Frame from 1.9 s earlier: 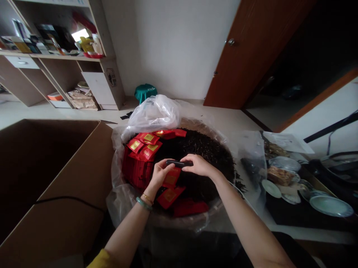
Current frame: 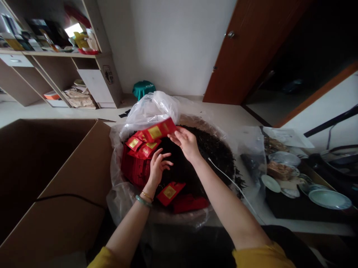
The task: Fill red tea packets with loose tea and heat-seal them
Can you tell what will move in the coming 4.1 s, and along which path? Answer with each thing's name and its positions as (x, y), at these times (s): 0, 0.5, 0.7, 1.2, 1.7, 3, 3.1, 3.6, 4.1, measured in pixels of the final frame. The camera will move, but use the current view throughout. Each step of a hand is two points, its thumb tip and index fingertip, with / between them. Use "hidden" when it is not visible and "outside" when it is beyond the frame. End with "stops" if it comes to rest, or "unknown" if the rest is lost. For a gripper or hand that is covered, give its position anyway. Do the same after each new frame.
red tea packet with gold label: (170, 193) (168, 191) (173, 174) (179, 160) (181, 167) (180, 171) (180, 170) (178, 171) (175, 170)
left hand: (163, 154)/(163, 149) (167, 157)/(167, 155) (173, 162)/(178, 159) (175, 161)/(179, 161) (182, 167)/(180, 172) (178, 176)/(179, 162) (176, 176)/(178, 163) (176, 175)/(179, 163) (176, 173)/(178, 158)
right hand: (174, 131)/(174, 129) (178, 188)/(174, 190) (179, 172)/(174, 173) (191, 159)/(191, 151) (192, 160)/(186, 150) (181, 169)/(177, 167) (181, 169)/(176, 167) (179, 167)/(173, 171) (179, 161)/(171, 166)

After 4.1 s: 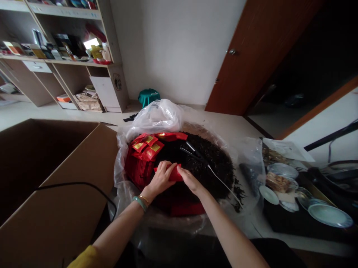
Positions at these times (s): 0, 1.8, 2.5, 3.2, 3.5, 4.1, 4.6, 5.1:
red tea packet with gold label: (174, 173) (162, 166) (164, 167) (165, 167) (165, 166) (167, 168) (166, 168) (169, 168)
left hand: (175, 177)/(177, 162) (165, 168)/(161, 159) (167, 169)/(163, 159) (169, 171)/(165, 161) (169, 170)/(164, 160) (171, 174)/(166, 161) (169, 173)/(164, 160) (170, 174)/(167, 163)
right hand: (177, 165)/(170, 170) (165, 164)/(164, 159) (171, 162)/(169, 152) (174, 164)/(168, 162) (172, 162)/(165, 153) (171, 162)/(166, 160) (170, 172)/(167, 167) (171, 169)/(173, 173)

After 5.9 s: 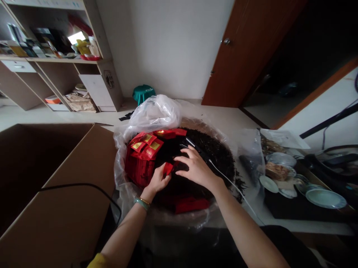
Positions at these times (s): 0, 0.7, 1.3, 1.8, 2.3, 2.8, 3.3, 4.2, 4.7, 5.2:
black handheld heat sealer: (196, 149) (196, 149) (196, 149) (196, 149) (196, 149) (196, 149) (193, 146) (183, 161) stops
red tea packet with gold label: (168, 170) (178, 171) (178, 172) (174, 167) (174, 175) (175, 173) (174, 171) (174, 175) stops
left hand: (170, 174)/(172, 169) (182, 170)/(183, 169) (184, 171)/(181, 166) (173, 160)/(175, 159) (175, 162)/(175, 163) (183, 168)/(183, 167) (182, 166)/(181, 165) (182, 169)/(182, 167) stops
right hand: (175, 173)/(173, 161) (181, 169)/(178, 159) (178, 171)/(180, 169) (179, 159)/(180, 155) (176, 162)/(177, 162) (184, 154)/(184, 150) (192, 151)/(192, 142) (187, 168)/(181, 155) (182, 165)/(177, 163) (182, 168)/(178, 160)

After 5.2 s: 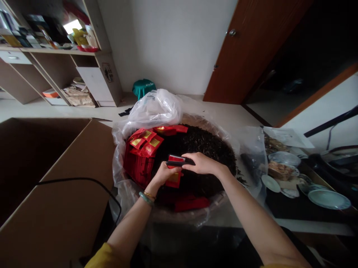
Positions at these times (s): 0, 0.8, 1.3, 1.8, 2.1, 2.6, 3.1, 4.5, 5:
black handheld heat sealer: (182, 161) (181, 159) (195, 150) (199, 155) stops
red tea packet with gold label: (174, 173) (174, 175) (173, 171) (173, 172) (172, 173) (171, 162) (151, 136) (148, 138) (148, 138)
red tea packet with gold label: hidden hidden hidden hidden hidden hidden (176, 196) (177, 176) (180, 167)
left hand: (183, 168)/(182, 165) (183, 167)/(182, 167) (175, 160)/(173, 159) (173, 158)/(174, 163) (175, 159)/(173, 161) (175, 161)/(171, 159) (155, 144)/(156, 147) (178, 166)/(180, 169) (180, 173)/(181, 158)
right hand: (183, 167)/(178, 157) (182, 164)/(179, 159) (192, 156)/(195, 148) (176, 158)/(178, 162) (177, 163)/(178, 161) (187, 160)/(185, 160) (180, 191)/(178, 192) (185, 165)/(185, 167) (184, 165)/(183, 164)

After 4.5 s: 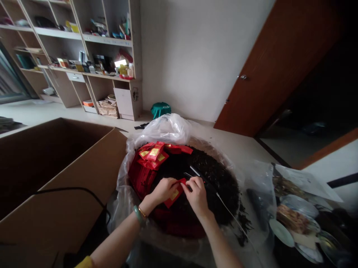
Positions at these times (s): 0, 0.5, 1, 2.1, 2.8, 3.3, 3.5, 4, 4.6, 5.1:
red tea packet with gold label: (175, 194) (179, 184) (175, 186) (177, 186) (172, 191) (169, 194) (167, 188) (169, 188) (170, 187) (170, 182)
left hand: (177, 183)/(178, 187) (177, 190)/(181, 176) (172, 190)/(175, 178) (174, 191)/(176, 181) (171, 198)/(173, 181) (170, 195)/(172, 187) (170, 192)/(169, 184) (172, 193)/(168, 182) (172, 191)/(169, 181) (172, 187)/(169, 176)
right hand: (183, 183)/(184, 185) (182, 182)/(182, 182) (173, 185)/(174, 187) (176, 184)/(175, 186) (175, 183)/(172, 190) (174, 187)/(170, 199) (188, 173)/(180, 185) (180, 196)/(179, 189) (179, 204)/(175, 188) (185, 181)/(183, 174)

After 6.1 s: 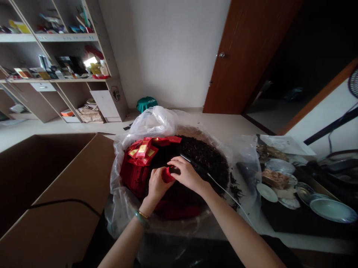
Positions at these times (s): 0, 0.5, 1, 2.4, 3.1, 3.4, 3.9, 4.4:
red tea packet with gold label: (168, 175) (162, 176) (165, 176) (168, 179) (168, 179) (171, 183) stops
handful of loose dark tea: (174, 170) (165, 170) hidden hidden hidden hidden hidden hidden
left hand: (172, 178)/(167, 169) (168, 176)/(160, 167) (167, 178)/(163, 168) (175, 186)/(171, 178) (175, 186)/(172, 176) (170, 177)/(169, 173) (177, 182)/(173, 172) (180, 189)/(175, 179)
right hand: (173, 173)/(165, 166) (171, 172)/(165, 166) (166, 182)/(166, 179) (171, 177)/(170, 175) (170, 174)/(170, 159) (171, 172)/(172, 174) (171, 171)/(171, 172) (169, 181)/(166, 178)

